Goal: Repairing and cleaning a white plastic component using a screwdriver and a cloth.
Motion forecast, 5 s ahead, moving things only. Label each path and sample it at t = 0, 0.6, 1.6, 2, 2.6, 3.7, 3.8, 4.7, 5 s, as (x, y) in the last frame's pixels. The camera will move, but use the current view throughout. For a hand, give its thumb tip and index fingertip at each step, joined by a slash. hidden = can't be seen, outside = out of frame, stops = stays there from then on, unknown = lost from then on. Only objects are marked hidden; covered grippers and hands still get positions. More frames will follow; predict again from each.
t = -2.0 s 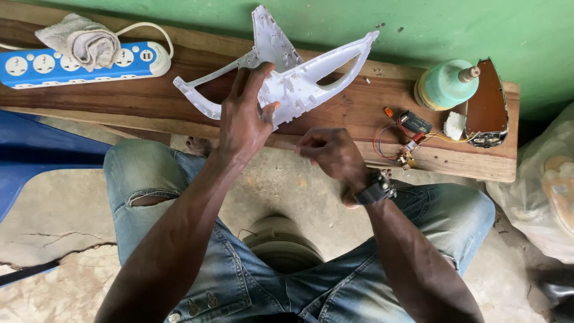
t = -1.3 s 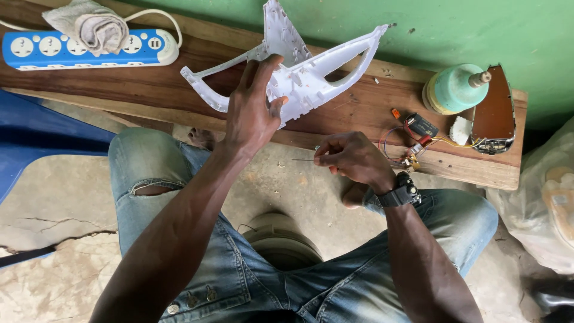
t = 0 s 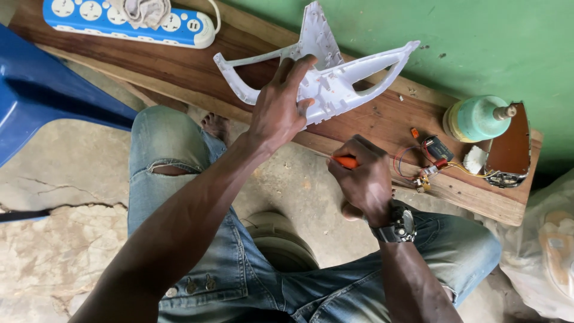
white plastic iron housing half: (332, 87) (334, 92) (353, 101) (355, 99) (356, 102) (352, 97) (351, 100) (343, 99) (342, 97)
orange-handled screwdriver: (342, 161) (369, 131) (366, 126) (364, 125) (342, 122) (357, 126) (353, 126) (352, 122) (354, 120)
left hand: (312, 103)/(312, 57) (306, 107)/(300, 62) (325, 117)/(326, 70) (324, 119)/(323, 72) (323, 118)/(320, 75) (322, 118)/(313, 72) (323, 118)/(314, 74) (318, 120)/(314, 78) (317, 120)/(313, 76)
right hand: (329, 160)/(338, 158) (360, 125)/(359, 118) (355, 116)/(357, 109) (354, 113)/(355, 107) (337, 115)/(338, 104) (349, 115)/(353, 109) (346, 115)/(350, 110) (342, 115)/(344, 108) (343, 110)/(343, 105)

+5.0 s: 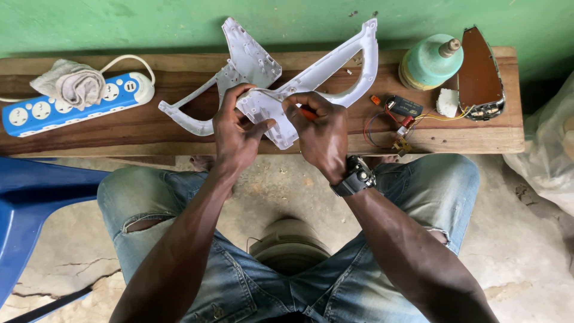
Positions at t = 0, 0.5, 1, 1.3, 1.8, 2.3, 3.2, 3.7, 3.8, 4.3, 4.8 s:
white plastic iron housing half: (289, 92) (291, 92) (296, 94) (289, 89) (284, 95) (292, 92) (294, 94) (290, 88) (293, 95) (279, 90) (281, 109)
orange-handled screwdriver: (303, 111) (299, 105) (284, 121) (289, 111) (309, 106) (292, 115) (291, 128) (288, 116) (283, 128) (349, 100) (398, 67)
left hand: (275, 122)/(253, 84) (275, 123)/(254, 83) (274, 117)/(252, 86) (271, 121)/(247, 84) (270, 120)/(249, 82) (269, 119)/(251, 87) (272, 118)/(250, 87) (269, 117)/(244, 84) (272, 117)/(248, 86) (260, 113)/(235, 77) (231, 134)/(253, 107)
right hand: (288, 106)/(288, 100) (291, 102)/(289, 103) (271, 120)/(273, 108) (280, 106)/(280, 100) (294, 102)/(292, 98) (283, 111)/(281, 104) (274, 123)/(276, 113) (276, 111)/(278, 106) (264, 127)/(264, 120) (333, 89)/(333, 90) (402, 64)/(397, 67)

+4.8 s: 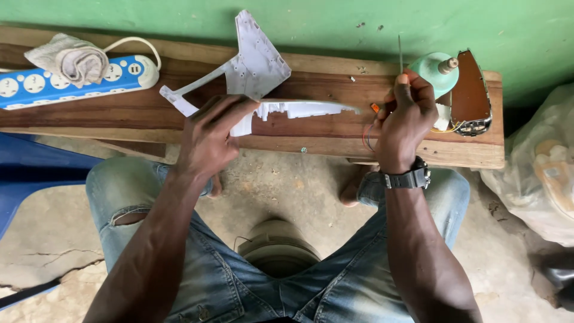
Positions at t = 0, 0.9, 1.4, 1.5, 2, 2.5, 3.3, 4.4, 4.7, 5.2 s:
white plastic iron housing half: (283, 108) (174, 49) (207, 62) (225, 72) (264, 83) (266, 82) (257, 81) (274, 92) stops
orange-handled screwdriver: (402, 79) (392, 92) (375, 98) (371, 99) (355, 101) (350, 105) (290, 135) (286, 129) stops
left hand: (228, 128)/(255, 102) (168, 83)/(119, 66) (184, 97)/(147, 76) (202, 104)/(181, 83) (230, 113)/(217, 89) (235, 115)/(215, 87) (233, 110)/(211, 85) (264, 122)/(240, 89) stops
right hand: (406, 76)/(401, 78) (394, 79)/(392, 81) (375, 83)/(373, 83) (374, 82)/(369, 86) (342, 100)/(347, 105) (340, 105)/(343, 102) (284, 138)/(287, 128) (278, 126)/(279, 116) stops

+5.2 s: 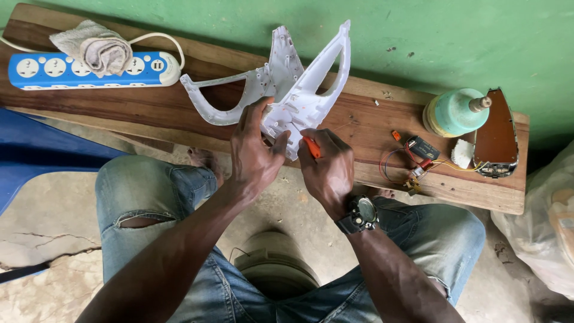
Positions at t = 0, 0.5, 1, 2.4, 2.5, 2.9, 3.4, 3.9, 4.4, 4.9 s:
white plastic iron housing half: (305, 105) (302, 106) (305, 109) (314, 107) (316, 107) (320, 105) (318, 110) stops
orange-handled screwdriver: (310, 145) (313, 147) (312, 144) (345, 138) (349, 141) (338, 144) (335, 148) (330, 149) (327, 144) (323, 146)
left hand: (289, 135)/(270, 98) (287, 134)/(267, 98) (285, 133)/(268, 97) (281, 133)/(271, 94) (277, 133)/(268, 90) (277, 134)/(265, 89) (275, 137)/(263, 93) (276, 136)/(262, 93) (273, 134)/(258, 93) (275, 136)/(263, 97)
right hand: (301, 143)/(303, 132) (304, 143)/(307, 133) (300, 142)/(304, 129) (332, 134)/(335, 125) (334, 134)/(342, 130) (328, 142)/(332, 131) (325, 142)/(326, 135) (313, 140)/(311, 140) (315, 144)/(317, 132) (309, 145)/(312, 135)

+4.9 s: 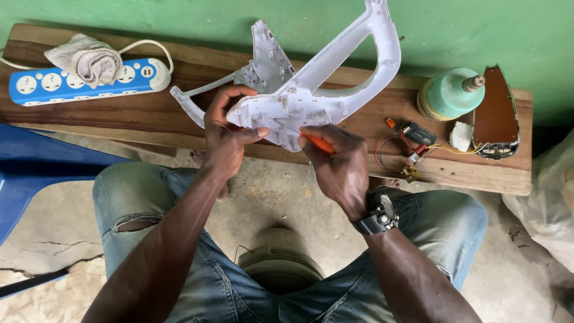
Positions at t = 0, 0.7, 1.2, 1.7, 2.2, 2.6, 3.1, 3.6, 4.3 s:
white plastic iron housing half: (305, 102) (303, 101) (305, 110) (315, 113) (310, 110) (311, 112) stops
orange-handled screwdriver: (315, 141) (318, 143) (308, 148) (312, 146) (314, 147) (310, 150) (312, 147) (312, 150) (305, 151)
left hand: (268, 134)/(253, 95) (268, 132)/(252, 94) (275, 138)/(264, 103) (282, 142)/(272, 105) (278, 141)/(266, 103) (279, 142)/(268, 105) stops
right hand: (301, 141)/(303, 130) (306, 142)/(307, 134) (297, 149)/(295, 134) (296, 146)/(296, 133) (299, 145)/(298, 133) (293, 148)/(294, 134) (295, 148)/(296, 133) (297, 149)/(297, 136) (291, 149)/(291, 136)

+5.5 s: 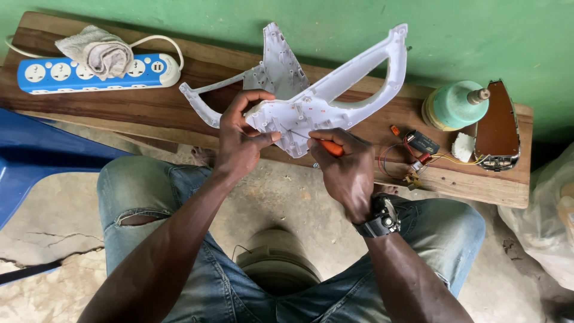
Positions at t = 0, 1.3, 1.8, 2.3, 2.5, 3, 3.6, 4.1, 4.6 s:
white plastic iron housing half: (316, 109) (300, 106) (303, 108) (307, 107) (306, 105) (304, 104) (307, 108) (306, 107) (314, 113)
orange-handled screwdriver: (326, 144) (326, 145) (347, 135) (338, 134) (345, 133) (346, 133) (340, 132) (348, 138) (343, 138)
left hand: (281, 135)/(272, 97) (275, 130)/(261, 92) (268, 134)/(260, 97) (271, 135)/(261, 98) (271, 135)/(261, 98) (271, 134)/(259, 96) (274, 138)/(264, 99) (273, 132)/(264, 98) (278, 137)/(278, 107)
right hand: (311, 144)/(312, 134) (314, 139)/(314, 136) (332, 131)/(332, 125) (326, 131)/(327, 122) (332, 129)/(332, 123) (331, 129)/(334, 121) (327, 130)/(331, 119) (333, 134)/(335, 124) (329, 130)/(329, 125)

